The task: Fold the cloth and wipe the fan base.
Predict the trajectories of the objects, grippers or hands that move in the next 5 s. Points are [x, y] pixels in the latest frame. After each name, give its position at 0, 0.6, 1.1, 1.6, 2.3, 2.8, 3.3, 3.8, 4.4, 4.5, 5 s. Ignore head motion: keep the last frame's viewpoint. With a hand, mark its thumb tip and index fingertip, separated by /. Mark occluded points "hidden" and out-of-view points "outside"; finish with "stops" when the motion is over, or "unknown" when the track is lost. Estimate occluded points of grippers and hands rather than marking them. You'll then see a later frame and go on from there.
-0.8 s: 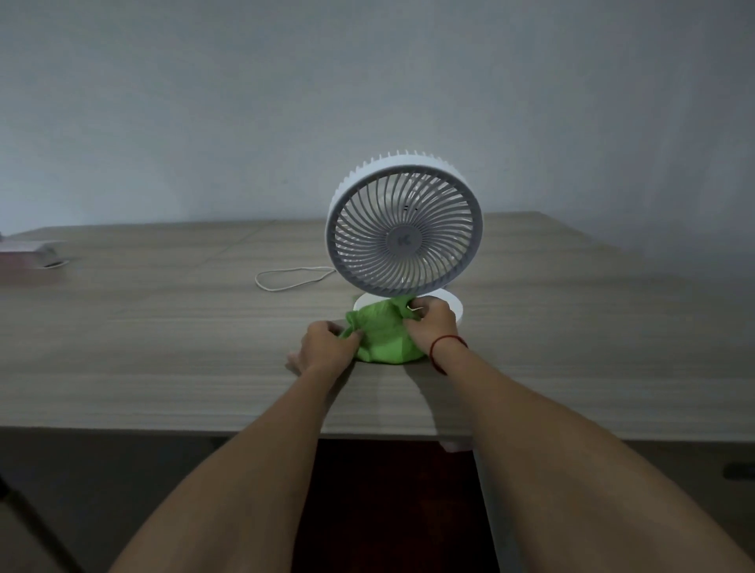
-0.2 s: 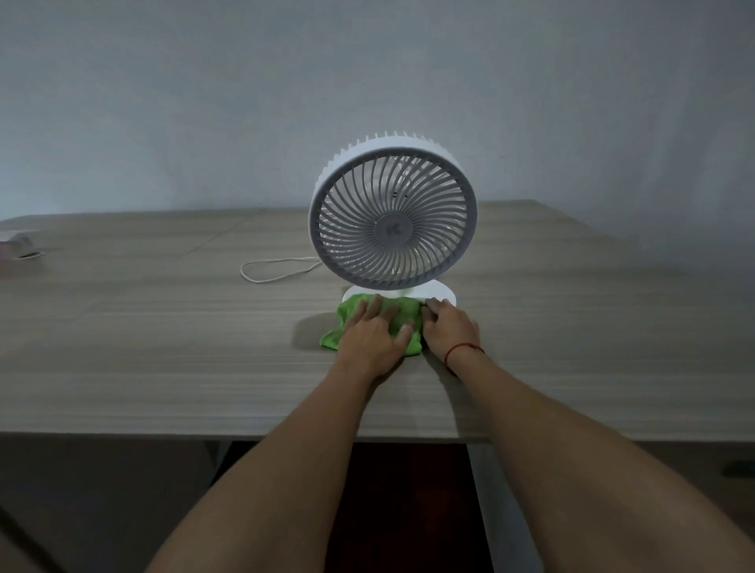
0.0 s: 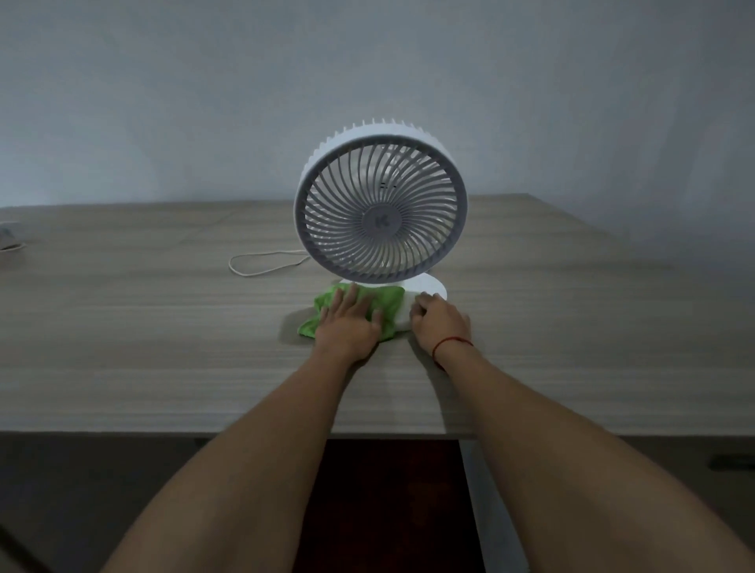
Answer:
green cloth: [356, 312] [355, 309] [331, 301] [348, 308] [355, 308] [373, 320] [369, 326] [372, 330] [410, 309] [413, 309] [420, 311]
left hand: [377, 309]/[367, 291] [375, 309]/[372, 294] [354, 290]/[353, 284] [368, 304]/[363, 290] [377, 304]/[372, 289] [354, 301]/[327, 297] [356, 315]/[341, 313] [358, 328]/[359, 315] [380, 302]/[358, 280] [369, 299]/[349, 284] [359, 297]/[338, 291]
right hand: [418, 303]/[417, 306] [421, 299]/[418, 299] [418, 297]/[417, 295] [417, 297]/[419, 299] [415, 299]/[417, 297] [402, 296]/[419, 314] [378, 318]/[405, 309] [366, 318]/[387, 317] [434, 292]/[438, 278] [445, 294]/[452, 282] [394, 304]/[410, 289]

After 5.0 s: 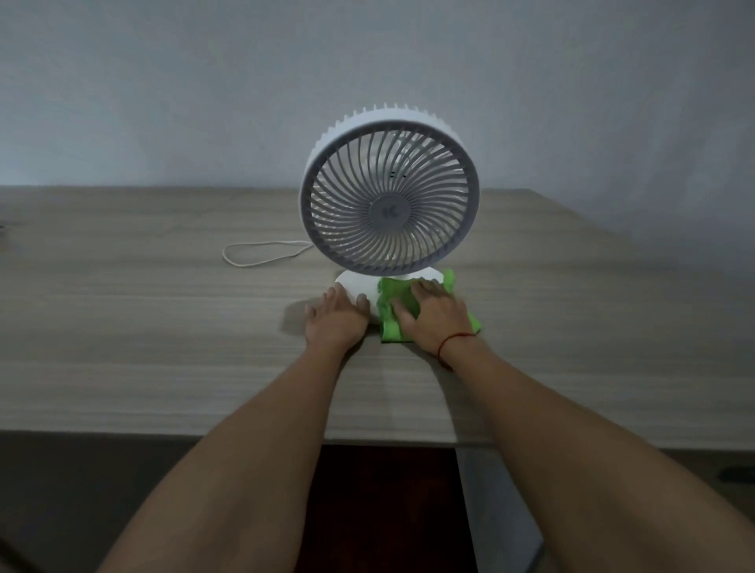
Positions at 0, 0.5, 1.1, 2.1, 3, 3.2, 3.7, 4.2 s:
green cloth: [422, 310] [423, 304] [432, 287] [414, 327] [392, 331] [331, 332] [202, 351] [201, 355]
left hand: [360, 293]/[337, 286] [362, 294]/[340, 287] [362, 292]/[343, 289] [339, 293]/[324, 286] [372, 301]/[351, 305] [318, 298]/[297, 306] [187, 333]/[153, 331] [252, 301]/[214, 300]
right hand: [396, 302]/[412, 286] [401, 293]/[412, 288] [430, 271]/[431, 275] [393, 313]/[384, 290] [400, 310]/[417, 310] [348, 312]/[362, 313] [229, 336]/[254, 321] [309, 309]/[331, 307]

